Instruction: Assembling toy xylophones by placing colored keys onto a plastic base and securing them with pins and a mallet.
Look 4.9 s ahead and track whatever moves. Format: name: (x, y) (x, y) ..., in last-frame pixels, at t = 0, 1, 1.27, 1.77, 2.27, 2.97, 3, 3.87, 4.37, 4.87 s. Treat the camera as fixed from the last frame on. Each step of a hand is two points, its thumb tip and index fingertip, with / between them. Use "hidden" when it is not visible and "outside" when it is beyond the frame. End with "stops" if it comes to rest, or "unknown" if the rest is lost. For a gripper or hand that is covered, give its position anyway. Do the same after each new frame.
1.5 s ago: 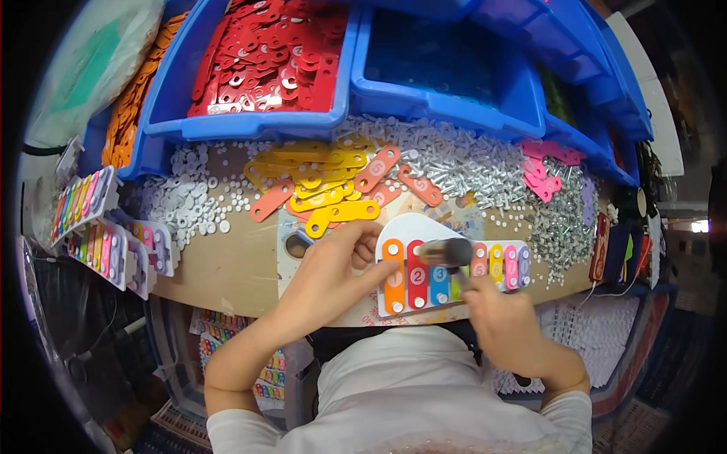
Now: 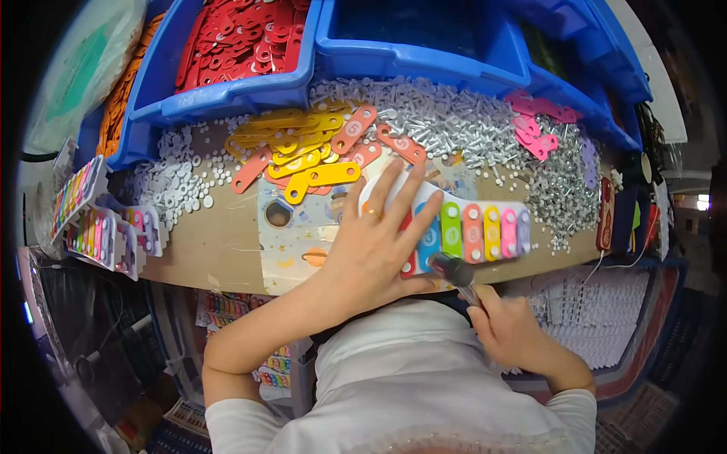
small mallet with black handle: (468, 293) (538, 306) (544, 296) (530, 281) (572, 200) (569, 220) stops
toy xylophone with rainbow keys: (448, 233) (443, 233) (442, 234) (441, 237) (450, 232) (308, 232) (289, 244) (277, 277) (297, 256) (298, 266)
left hand: (431, 283)/(440, 198) (419, 280)/(424, 190) (414, 278)/(420, 190) (410, 281)/(422, 194) (368, 281)/(345, 230) (325, 294)/(282, 234) (300, 297)/(265, 248) (278, 279)/(273, 282) (295, 255)/(283, 264) (304, 258)/(294, 250)
right hand: (476, 316)/(474, 296) (511, 313)/(504, 296) (523, 315)/(521, 294) (532, 295)/(524, 278) (573, 217)/(582, 197) (444, 256)/(456, 204) (434, 269)/(445, 213) unknown

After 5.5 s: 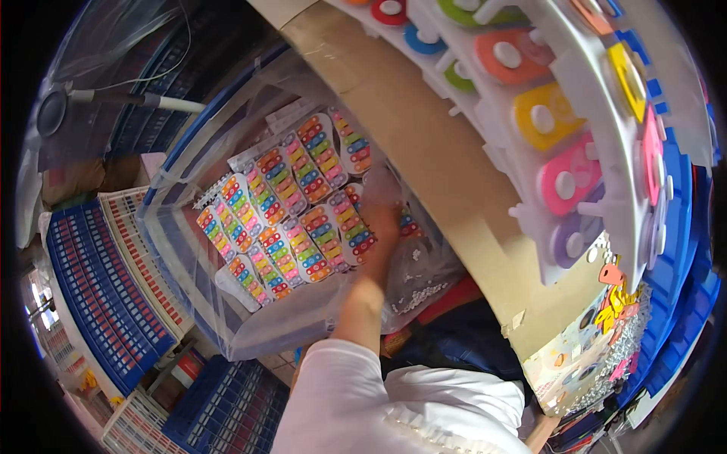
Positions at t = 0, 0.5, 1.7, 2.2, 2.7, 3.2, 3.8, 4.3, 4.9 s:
stack of white plastic bases: hidden hidden (458, 413) (459, 394) (469, 384) (472, 421) hidden (675, 361) (674, 372)
left hand: (409, 204)/(393, 191) (391, 229)/(383, 213) (503, 358)/(558, 344) (507, 343)/(553, 323) (508, 342)/(557, 321) (506, 330)/(550, 337) (508, 355)/(553, 347) (506, 363)/(548, 346) (503, 343)/(543, 337)

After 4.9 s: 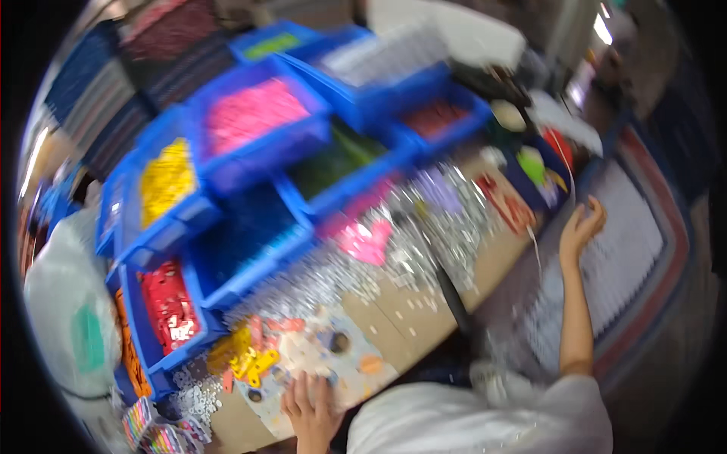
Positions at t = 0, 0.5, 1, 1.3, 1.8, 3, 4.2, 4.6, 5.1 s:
white plastic xylophone base: hidden (524, 325) (537, 317) (608, 252) (349, 37) (344, 363) (333, 369) stops
small metal pin: hidden hidden hidden hidden hidden hidden (279, 384) (304, 399) (304, 395)
small metal pin: hidden hidden hidden hidden hidden hidden (366, 309) (319, 388) (321, 387)
left hand: (339, 398)/(319, 379) (320, 401)/(294, 378) (323, 404)/(296, 379) (334, 404)/(311, 377) (354, 405)/(332, 380) (355, 405)/(339, 373) (284, 391)/(275, 377) (308, 405)/(297, 395) (310, 412)/(297, 395)
right hand: (582, 204)/(590, 196) (505, 325)/(518, 308) (538, 316)/(541, 300) (602, 259)/(618, 255) (367, 58)/(339, 32) (431, 292)/(420, 266) (371, 318)/(363, 309) (334, 389)/(321, 385) (343, 390)/(328, 390)

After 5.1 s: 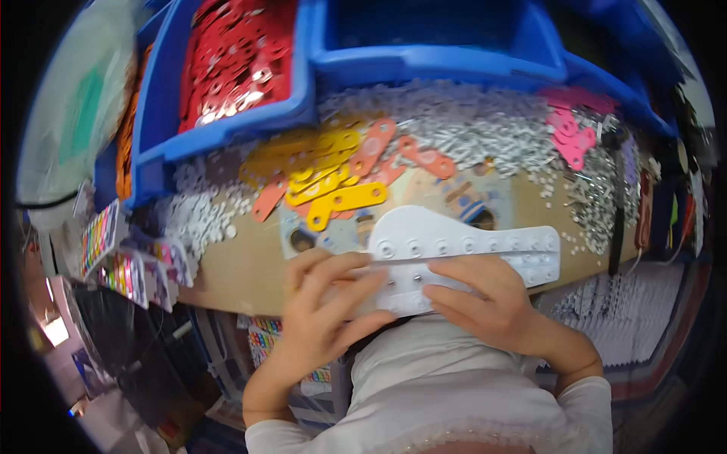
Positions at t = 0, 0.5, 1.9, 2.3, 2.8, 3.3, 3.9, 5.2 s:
white plastic xylophone base: (457, 261) (501, 258) (478, 254) (511, 260) (511, 260) (490, 259) stops
left hand: (382, 308)/(381, 278) (506, 204)/(520, 194) (443, 287)/(469, 265) (505, 229)/(514, 216) (536, 182)/(548, 171) (473, 256)/(497, 241) (505, 281)/(539, 256) (515, 260)/(533, 246)
right hand: (441, 293)/(433, 290) (562, 211)/(565, 198) (481, 281)/(477, 274) (561, 224)/(565, 212) (566, 207)/(572, 194) (513, 263)/(521, 252) (574, 224)/(581, 209) (545, 261)/(553, 252)

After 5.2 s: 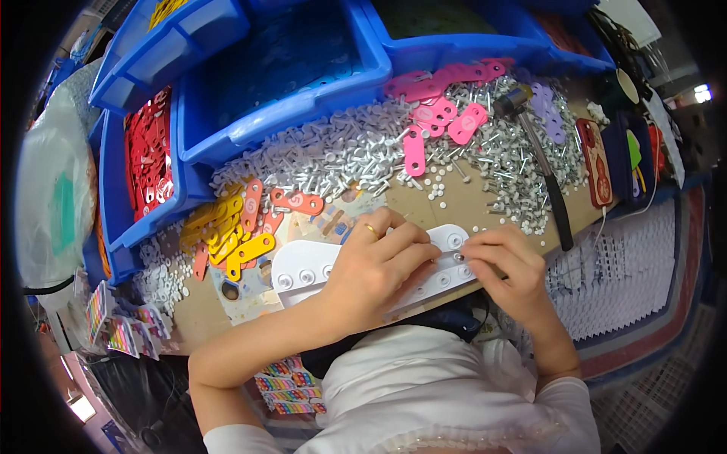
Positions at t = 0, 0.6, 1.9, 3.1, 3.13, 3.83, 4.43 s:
white plastic xylophone base: (377, 272) (343, 288) (353, 282) stops
left hand: (425, 270)/(435, 253) (264, 303)/(252, 281) (226, 297)/(221, 297) (289, 296)/(279, 275) (290, 296)/(281, 275) (308, 321)/(295, 296) (213, 305)/(203, 299)
right hand: (467, 263)/(468, 253) (423, 290)/(423, 237) (199, 255)/(184, 250) (320, 276)/(313, 271) (319, 275)/(312, 270) (307, 290)/(287, 280) (259, 268)/(231, 259)

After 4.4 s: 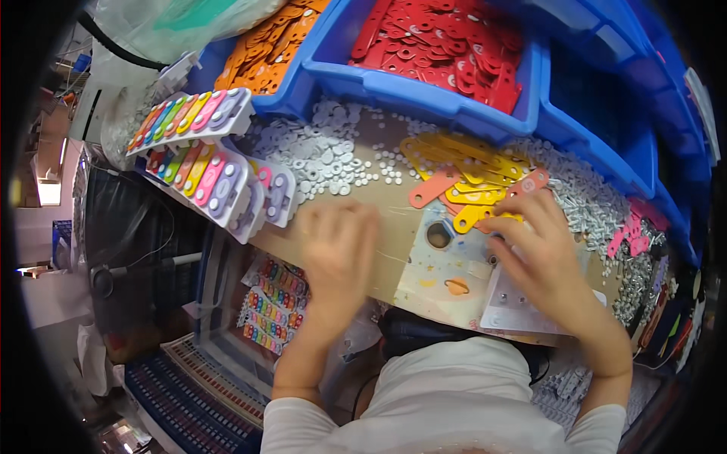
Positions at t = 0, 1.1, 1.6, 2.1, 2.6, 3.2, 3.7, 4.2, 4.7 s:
left hand: (381, 231)/(380, 218) (410, 231)/(415, 223) (469, 338)/(485, 328) (462, 331)/(483, 326) (467, 339)/(490, 334) (477, 333)/(495, 321) (400, 155)/(400, 146) (382, 221)/(385, 213) (512, 279)/(524, 265)
right hand: (498, 241)/(492, 216) (478, 172)/(482, 164) (512, 333)/(512, 323) (508, 334)/(515, 326) (502, 336)/(508, 325) (506, 333)/(516, 323) (450, 203)/(440, 180) (416, 175)/(416, 164) (563, 290)/(564, 283)

